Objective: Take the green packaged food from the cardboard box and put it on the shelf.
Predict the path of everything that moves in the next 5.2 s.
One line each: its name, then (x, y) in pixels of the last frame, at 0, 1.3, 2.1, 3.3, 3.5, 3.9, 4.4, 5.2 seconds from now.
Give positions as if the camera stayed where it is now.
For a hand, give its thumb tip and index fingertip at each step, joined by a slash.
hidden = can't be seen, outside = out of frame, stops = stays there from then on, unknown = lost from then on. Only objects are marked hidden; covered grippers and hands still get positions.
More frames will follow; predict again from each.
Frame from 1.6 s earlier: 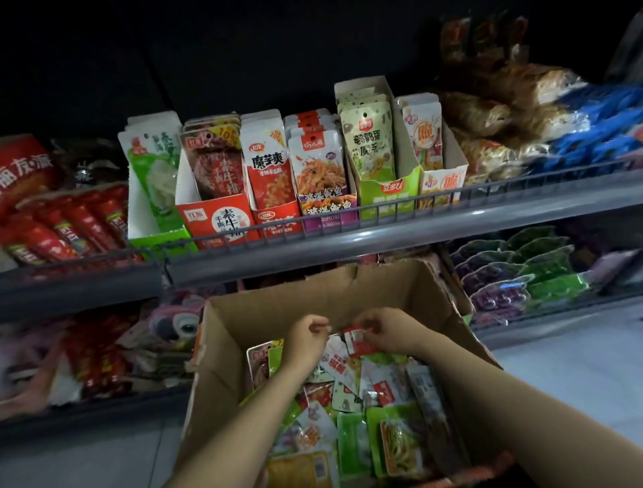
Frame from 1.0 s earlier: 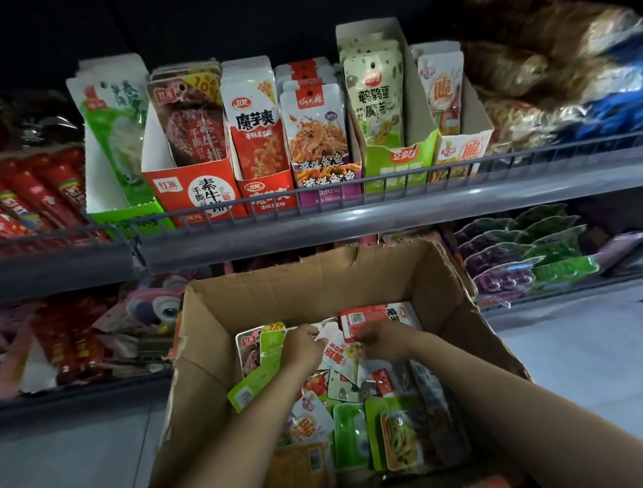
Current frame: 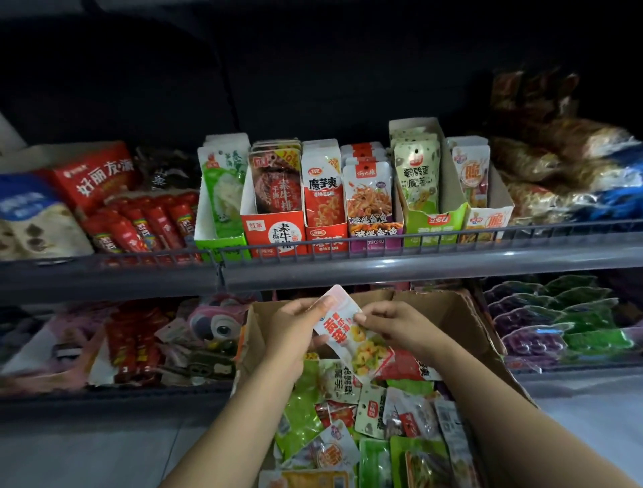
white and orange snack packet: (352, 334) (499, 146) (483, 179) stops
green quail egg konjac packet: (339, 381) (339, 381) (339, 381) (339, 381) (339, 381) (339, 381) (345, 380) (334, 329)
left hand: (327, 296)/(326, 300) (489, 106)/(478, 112) (471, 158)/(474, 145) (382, 296)/(385, 288) (367, 333)/(369, 326) (345, 361)/(341, 355) (339, 367)/(335, 362) (327, 311)/(322, 311)
right hand: (354, 317)/(353, 327) (493, 213)/(510, 187) (492, 221)/(493, 199) (407, 307)/(401, 288) (391, 343)/(387, 323) (377, 383)/(377, 369) (366, 386)/(366, 369) (358, 311)/(361, 315)

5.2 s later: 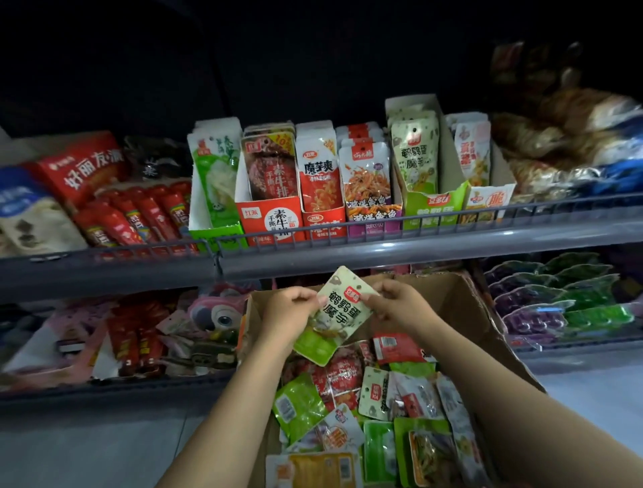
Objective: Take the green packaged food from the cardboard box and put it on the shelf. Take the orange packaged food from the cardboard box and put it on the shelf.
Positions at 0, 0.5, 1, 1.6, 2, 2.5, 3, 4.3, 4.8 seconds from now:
green quail egg konjac packet: (335, 315) (387, 232) (451, 139) (435, 130) (428, 155) (432, 152) (435, 158) stops
green quail egg konjac packet: (376, 392) (376, 392) (376, 392) (376, 392) (376, 392) (376, 392) (376, 392) (370, 375) (375, 344)
left hand: (328, 297)/(323, 297) (362, 213)/(361, 217) (415, 123)/(411, 128) (406, 116)/(399, 119) (405, 137)/(397, 135) (410, 138)/(396, 133) (380, 261)/(382, 258) (354, 345)/(358, 344) (363, 294)/(371, 296)
right hand: (359, 295)/(362, 299) (411, 211)/(415, 222) (461, 117)/(459, 128) (444, 113)/(449, 112) (435, 142)/(443, 138) (445, 138)/(452, 126) (404, 269)/(406, 258) (384, 354)/(382, 356) (385, 320)/(387, 332)

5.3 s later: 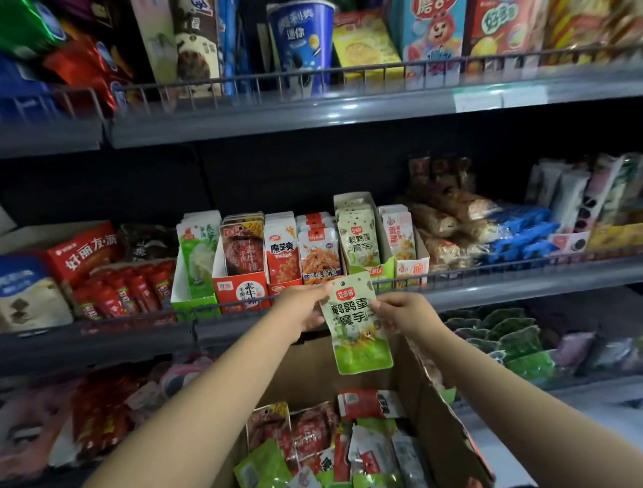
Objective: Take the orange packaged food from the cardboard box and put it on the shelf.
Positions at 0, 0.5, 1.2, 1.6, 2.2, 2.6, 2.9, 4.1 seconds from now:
green quail egg konjac packet: (356, 323) (367, 246) (364, 209) (361, 215) (365, 246) stops
left hand: (333, 284)/(331, 290) (344, 222)/(340, 225) (345, 187)/(344, 191) (345, 189)/(342, 193) (349, 220)/(342, 218) (348, 228)/(340, 224) (345, 273)/(345, 267) (343, 401)/(341, 404)
right hand: (369, 301)/(368, 311) (382, 227)/(380, 231) (379, 188)/(378, 193) (373, 192)/(376, 198) (376, 226)/(381, 219) (379, 225)/(386, 218) (366, 272)/(367, 265) (358, 404)/(358, 408)

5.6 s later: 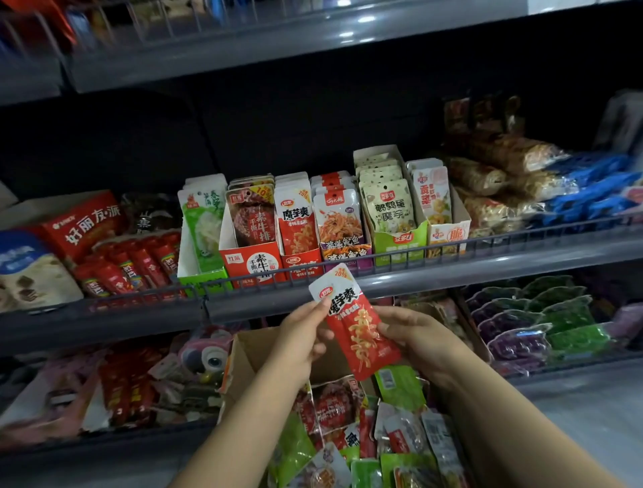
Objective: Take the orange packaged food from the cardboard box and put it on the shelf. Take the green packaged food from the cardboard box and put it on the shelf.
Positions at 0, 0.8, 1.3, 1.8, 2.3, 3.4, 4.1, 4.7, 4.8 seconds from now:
orange-red and white konjac packet: (354, 322) (294, 215) (292, 210) (297, 225) stops
green quail egg konjac packet: (291, 448) (291, 448) (291, 448) (291, 448) (291, 448) (291, 448) (289, 441) (321, 361) (327, 352)
left hand: (331, 300)/(335, 302) (280, 185)/(278, 190) (280, 184)/(278, 185) (290, 213)/(280, 203) (291, 225)/(279, 209) (291, 409)/(287, 403) (295, 410)/(287, 414) (324, 370)/(319, 364) (336, 368)/(330, 362)
right hand: (376, 327)/(362, 316) (317, 244)/(313, 237) (313, 253)/(309, 236) (313, 258)/(309, 237) (316, 270)/(311, 246) (323, 433)/(317, 426) (311, 431)/(314, 429) (339, 350)/(336, 345) (347, 340)/(343, 328)

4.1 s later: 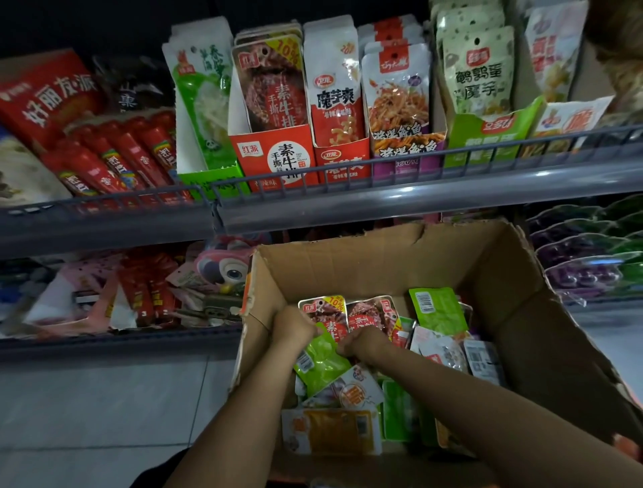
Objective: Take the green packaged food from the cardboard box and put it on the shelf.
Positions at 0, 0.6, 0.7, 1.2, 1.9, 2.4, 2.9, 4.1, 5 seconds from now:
green quail egg konjac packet: (321, 362) (408, 326) (446, 321) (542, 231) (601, 154) (557, 75) outside (485, 73) (485, 73)
left hand: (323, 327)/(315, 330) (371, 298)/(364, 290) (397, 300)/(382, 289) (415, 244)/(381, 211) (448, 141)/(444, 152) (472, 69)/(458, 76) outside (407, 207)/(417, 199) (364, 330)/(356, 302)
right hand: (340, 348)/(344, 347) (387, 273)/(382, 267) (400, 263)/(395, 248) (462, 217)/(486, 158) (541, 175)/(574, 109) (547, 138)/(566, 89) (526, 150)/(533, 100) (451, 205)/(445, 190) (389, 327)/(388, 316)

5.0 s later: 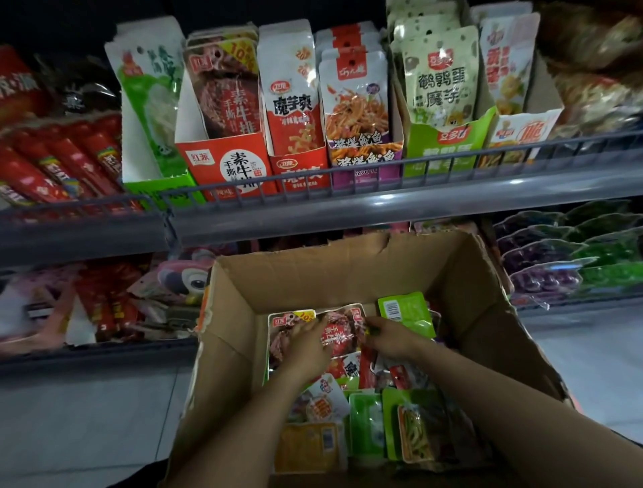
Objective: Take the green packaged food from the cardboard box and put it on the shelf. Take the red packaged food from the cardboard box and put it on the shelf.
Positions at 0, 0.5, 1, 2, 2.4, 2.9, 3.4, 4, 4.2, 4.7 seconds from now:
dark red vegetarian steak packet: (342, 332) (343, 330) (347, 306) (317, 212) (263, 86) (207, 40) (229, 92) (232, 106) (223, 100) (223, 100)
left hand: (332, 341)/(326, 311) (337, 331)/(331, 306) (329, 289)/(329, 283) (268, 194)/(278, 191) (218, 181)/(194, 125) (220, 178)/(199, 126) (222, 178)/(192, 120) (224, 178)/(180, 115) (239, 192)/(215, 135) (303, 285)/(303, 270)
right hand: (357, 337)/(358, 325) (356, 322)/(355, 319) (355, 278)/(352, 283) (345, 171)/(359, 189) (273, 18)/(282, 37) outside (244, 72)/(232, 5) (238, 72)/(234, 18) (248, 93)/(250, 56) (321, 277)/(323, 267)

